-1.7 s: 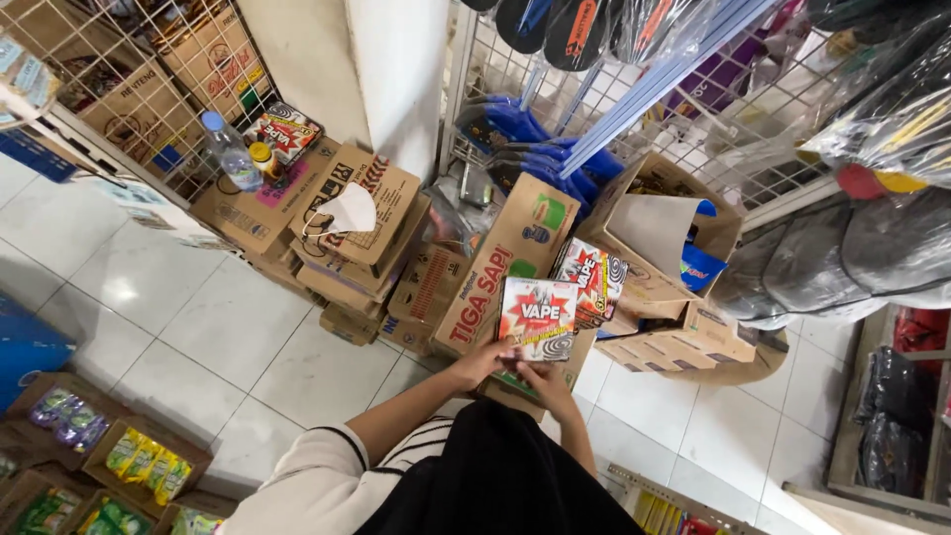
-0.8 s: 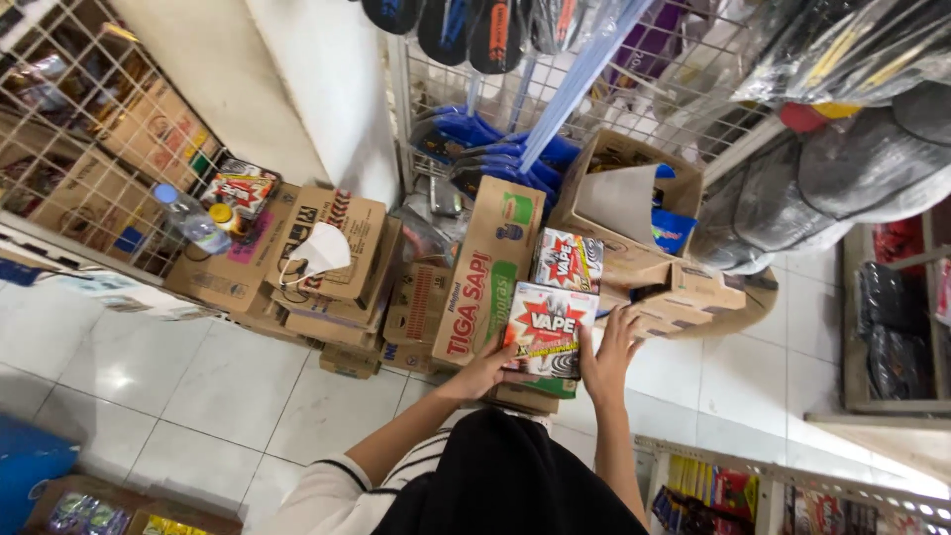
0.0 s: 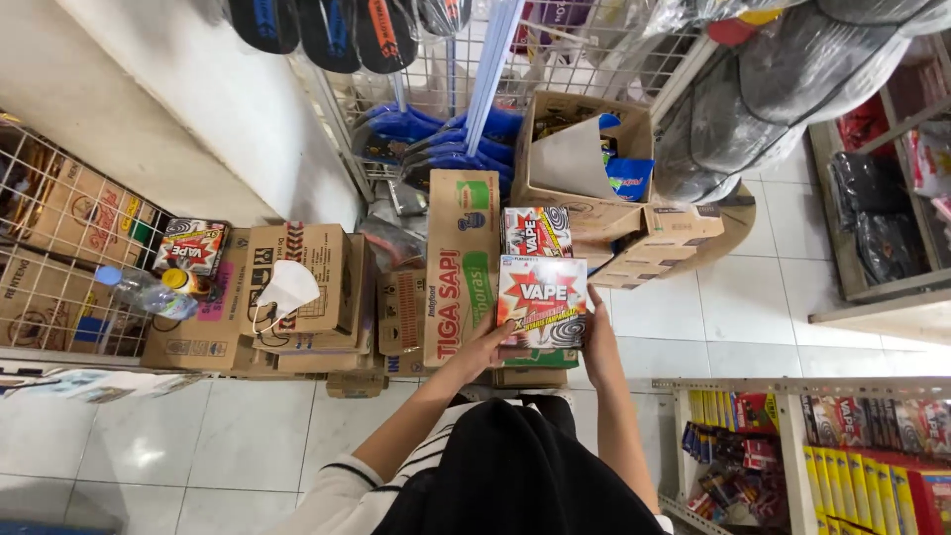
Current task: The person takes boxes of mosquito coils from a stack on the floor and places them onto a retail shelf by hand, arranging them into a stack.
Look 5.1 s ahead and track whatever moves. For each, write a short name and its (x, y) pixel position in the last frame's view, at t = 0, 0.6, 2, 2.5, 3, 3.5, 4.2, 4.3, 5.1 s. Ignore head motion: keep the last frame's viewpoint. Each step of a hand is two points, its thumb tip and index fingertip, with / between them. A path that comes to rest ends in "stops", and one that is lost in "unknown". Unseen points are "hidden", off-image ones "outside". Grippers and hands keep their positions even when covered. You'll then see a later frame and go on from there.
white and red VAPE mosquito coil box: (542, 303) (594, 327) outside outside outside stops
white and red VAPE mosquito coil box: (536, 235) (536, 235) (536, 235) (536, 235) (536, 235) (536, 235) (569, 260) (568, 259) (584, 286)
left hand: (508, 324)/(501, 301) (562, 343)/(560, 317) outside outside outside (701, 361)/(713, 347) (548, 294)/(528, 264) (552, 289)/(535, 259) (566, 308)/(537, 279)
right hand: (599, 306)/(588, 288) (619, 355)/(623, 335) outside outside outside (855, 410)/(876, 400) (587, 280)/(599, 259) (584, 283)/(598, 261) (609, 313)/(615, 303)

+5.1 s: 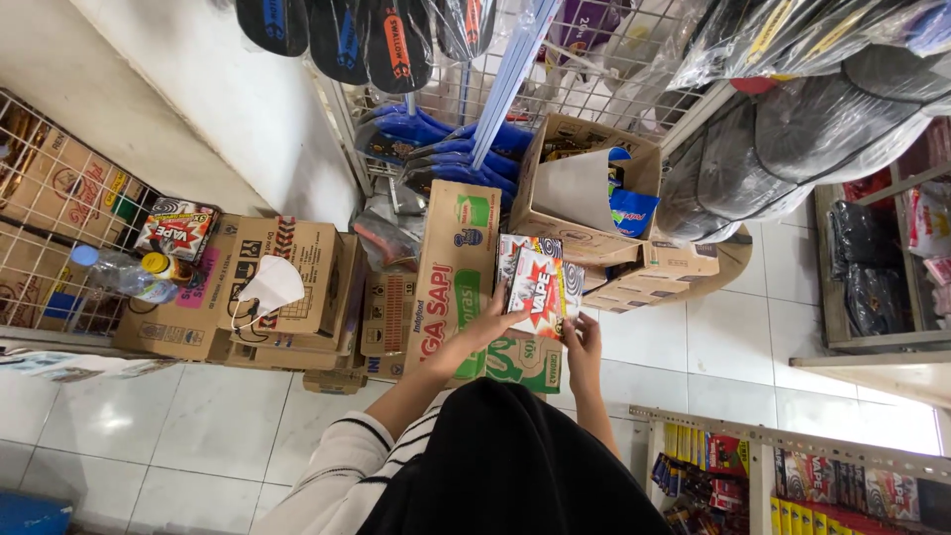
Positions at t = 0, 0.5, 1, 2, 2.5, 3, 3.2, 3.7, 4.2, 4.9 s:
white and red VAPE mosquito coil box: (544, 293) (581, 309) (612, 329) outside outside outside outside hidden hidden hidden
white and red VAPE mosquito coil box: (526, 254) (526, 254) (526, 254) (526, 254) (526, 254) (526, 254) (526, 254) (526, 254) (526, 254) (523, 299)
left hand: (526, 313)/(502, 281) (548, 328)/(536, 289) (574, 338)/(571, 298) outside/(943, 525) outside outside outside (713, 420)/(720, 406) (535, 353)/(531, 337) (521, 330)/(512, 321)
right hand: (569, 323)/(577, 313) (568, 309)/(589, 275) (581, 347)/(597, 310) outside outside outside outside (920, 498)/outside (604, 323)/(609, 298) (537, 316)/(561, 295)

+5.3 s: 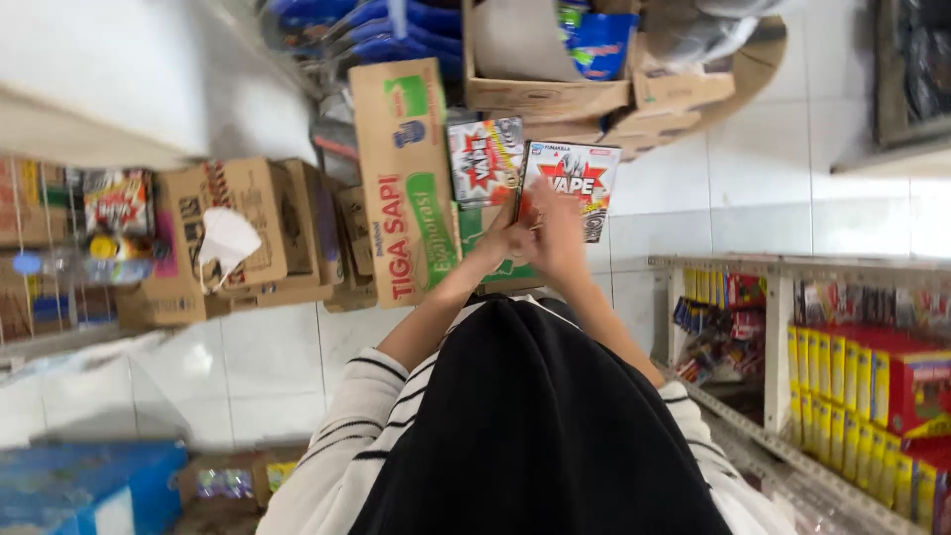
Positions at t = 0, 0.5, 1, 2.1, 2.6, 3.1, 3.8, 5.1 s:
white and red VAPE mosquito coil box: (569, 190) (628, 221) (714, 254) outside outside outside stops
white and red VAPE mosquito coil box: (486, 158) (486, 158) (486, 158) (486, 158) (486, 158) (486, 158) (486, 158) (516, 206)
left hand: (533, 218)/(524, 185) (579, 236)/(582, 211) (659, 256)/(662, 232) outside outside (820, 325)/(862, 304) (512, 236)/(506, 210) (480, 211)/(481, 198)
right hand: (520, 232)/(541, 184) (574, 248)/(611, 196) (755, 319)/(804, 293) outside outside outside (601, 220)/(614, 196) (555, 209)/(547, 211)

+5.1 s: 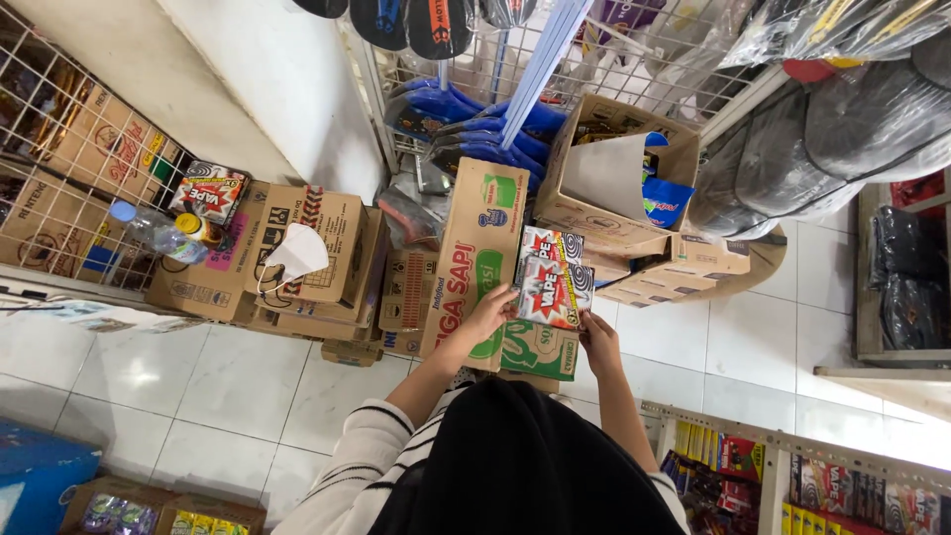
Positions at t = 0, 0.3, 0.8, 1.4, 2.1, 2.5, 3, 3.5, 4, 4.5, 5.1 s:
white and red VAPE mosquito coil box: (554, 293) (579, 277) (557, 284) (556, 278) (629, 322) (729, 391) outside outside outside hidden hidden
left hand: (517, 289)/(518, 280) (525, 300)/(531, 286) (534, 297)/(520, 267) (518, 298)/(526, 279) (579, 329)/(586, 304) (676, 381)/(686, 337) outside outside outside (713, 430)/(722, 393) (552, 319)/(547, 305)
right hand: (585, 307)/(576, 307) (608, 315)/(598, 311) (550, 337)/(567, 311) (555, 324)/(553, 320) (592, 363)/(626, 326) (834, 495)/(865, 474) outside outside outside (855, 497)/(880, 499) (584, 339)/(585, 316)

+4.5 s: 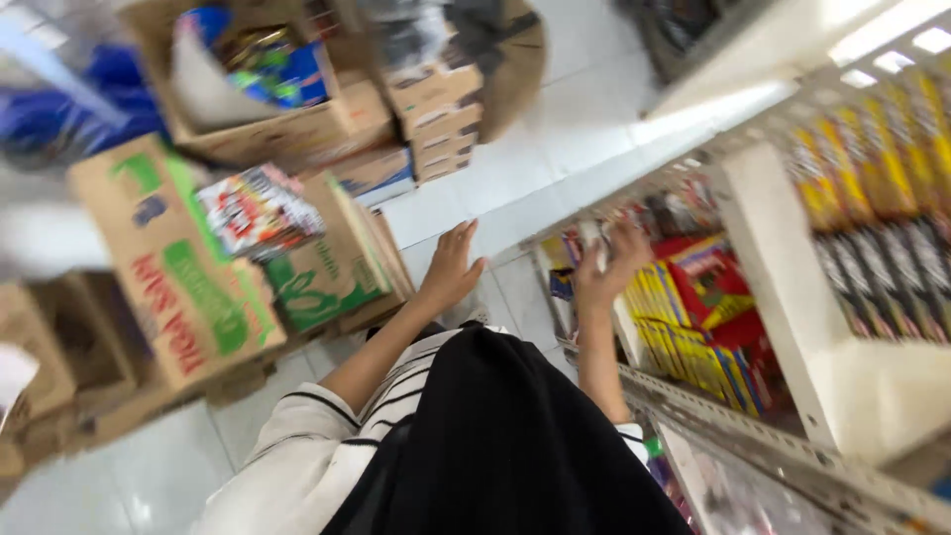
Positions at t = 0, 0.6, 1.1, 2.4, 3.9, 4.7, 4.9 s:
white and red VAPE mosquito coil box: (250, 207) (250, 207) (279, 218) (324, 268) (503, 259) outside outside
left hand: (483, 262)/(474, 223) (320, 252)/(321, 240) (310, 260)/(314, 260) (312, 272)/(314, 255) (458, 260)/(469, 221) outside (942, 306)/outside
right hand: (598, 243)/(613, 232) (345, 253)/(331, 232) (303, 228)/(297, 176) (348, 262)/(367, 264) (576, 290)/(613, 257) outside outside

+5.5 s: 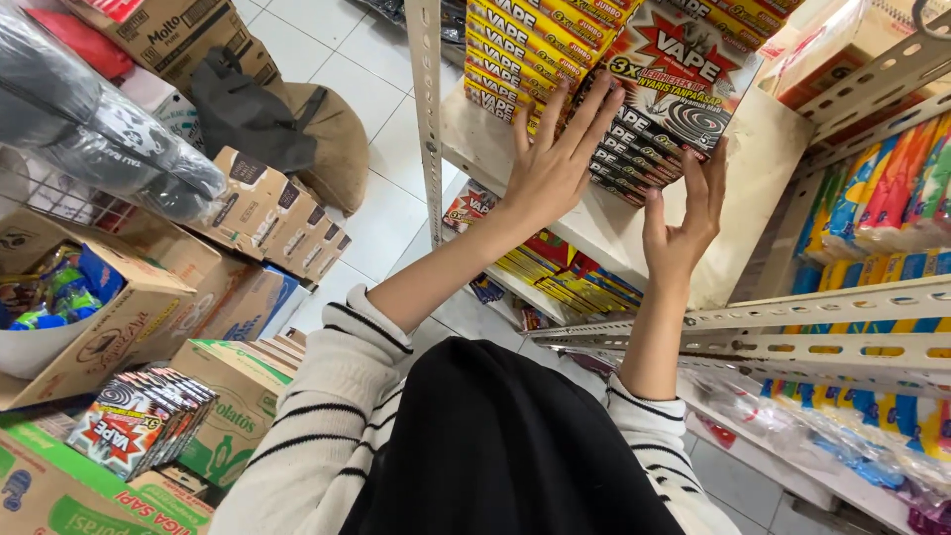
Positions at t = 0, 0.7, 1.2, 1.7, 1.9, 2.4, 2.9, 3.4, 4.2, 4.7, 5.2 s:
white and red VAPE mosquito coil box: (678, 71) (665, 137) hidden hidden hidden hidden hidden hidden hidden hidden hidden
white and red VAPE mosquito coil box: (116, 425) (116, 425) (116, 425) (116, 425) (116, 425) (116, 425) (123, 368) (135, 365) (104, 388) outside outside
left hand: (581, 156)/(615, 96) (434, 283)/(445, 261) (204, 425)/(201, 406) (174, 473)/(164, 460) (169, 482)/(158, 470) (158, 422)/(163, 418) (158, 357)/(151, 383) (163, 357)/(166, 369) (128, 424)/(106, 424) outside outside
right hand: (650, 185)/(687, 151) (666, 257)/(682, 229) (265, 314)/(262, 308) (103, 456)/(94, 456) (86, 467)/(78, 466) (99, 382)/(84, 384) (155, 342)/(106, 349) (139, 338)/(103, 342) (142, 361)/(125, 348) outside outside

